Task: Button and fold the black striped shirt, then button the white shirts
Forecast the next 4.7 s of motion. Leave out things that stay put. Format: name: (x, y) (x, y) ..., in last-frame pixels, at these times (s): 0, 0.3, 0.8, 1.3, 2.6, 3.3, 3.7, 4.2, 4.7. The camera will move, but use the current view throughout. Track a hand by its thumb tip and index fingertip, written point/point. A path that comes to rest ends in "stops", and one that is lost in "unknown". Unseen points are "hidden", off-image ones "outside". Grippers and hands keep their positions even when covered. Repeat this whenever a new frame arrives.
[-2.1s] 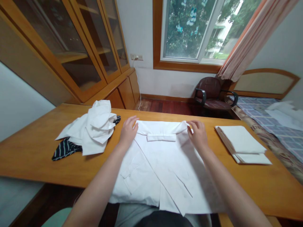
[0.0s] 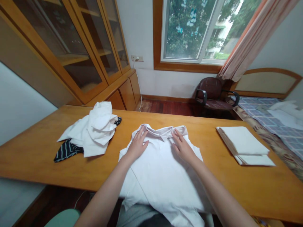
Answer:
white collared shirt: (162, 170) (162, 170) (162, 169) (162, 168) (160, 160) (160, 158) stops
left hand: (147, 141)/(149, 132) (147, 133)/(150, 126) (153, 138)/(154, 132) (154, 138)/(155, 131) (157, 129)/(159, 126) (153, 126)/(155, 126) (158, 128)/(159, 127) stops
right hand: (175, 144)/(171, 134) (171, 147)/(166, 140) (169, 141)/(168, 134) (161, 130)/(158, 128) (166, 131)/(163, 128) (162, 129)/(162, 128) (165, 128)/(164, 128) (166, 126)/(165, 126) (161, 127)/(161, 127)

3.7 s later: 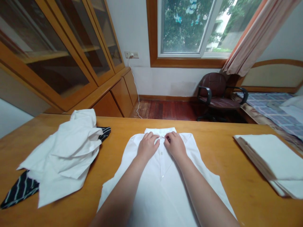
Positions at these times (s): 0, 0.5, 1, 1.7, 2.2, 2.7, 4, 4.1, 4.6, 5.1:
right hand: (167, 139)/(165, 139) (168, 137)/(167, 137) (162, 139)/(162, 139) (160, 139)/(160, 138) (161, 139)/(161, 141) (161, 138)/(160, 139) (172, 136)/(170, 139) (173, 136)/(170, 139) (176, 134)/(173, 135) (169, 135)/(165, 134)

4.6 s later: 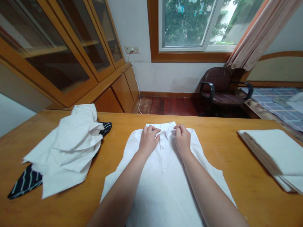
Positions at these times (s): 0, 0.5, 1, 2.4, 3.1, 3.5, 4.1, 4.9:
left hand: (158, 135)/(162, 132) (160, 134)/(161, 134) (160, 133)/(160, 134) (160, 133)/(160, 134) (159, 129)/(161, 128) (157, 139)/(158, 140) (158, 143)/(159, 144) (160, 143)/(160, 145)
right hand: (178, 129)/(175, 130) (171, 130)/(167, 129) (170, 131)/(165, 130) (171, 131)/(168, 130) (165, 145)/(162, 144) (164, 145)/(162, 144) (164, 144)/(163, 146) (165, 144)/(164, 145)

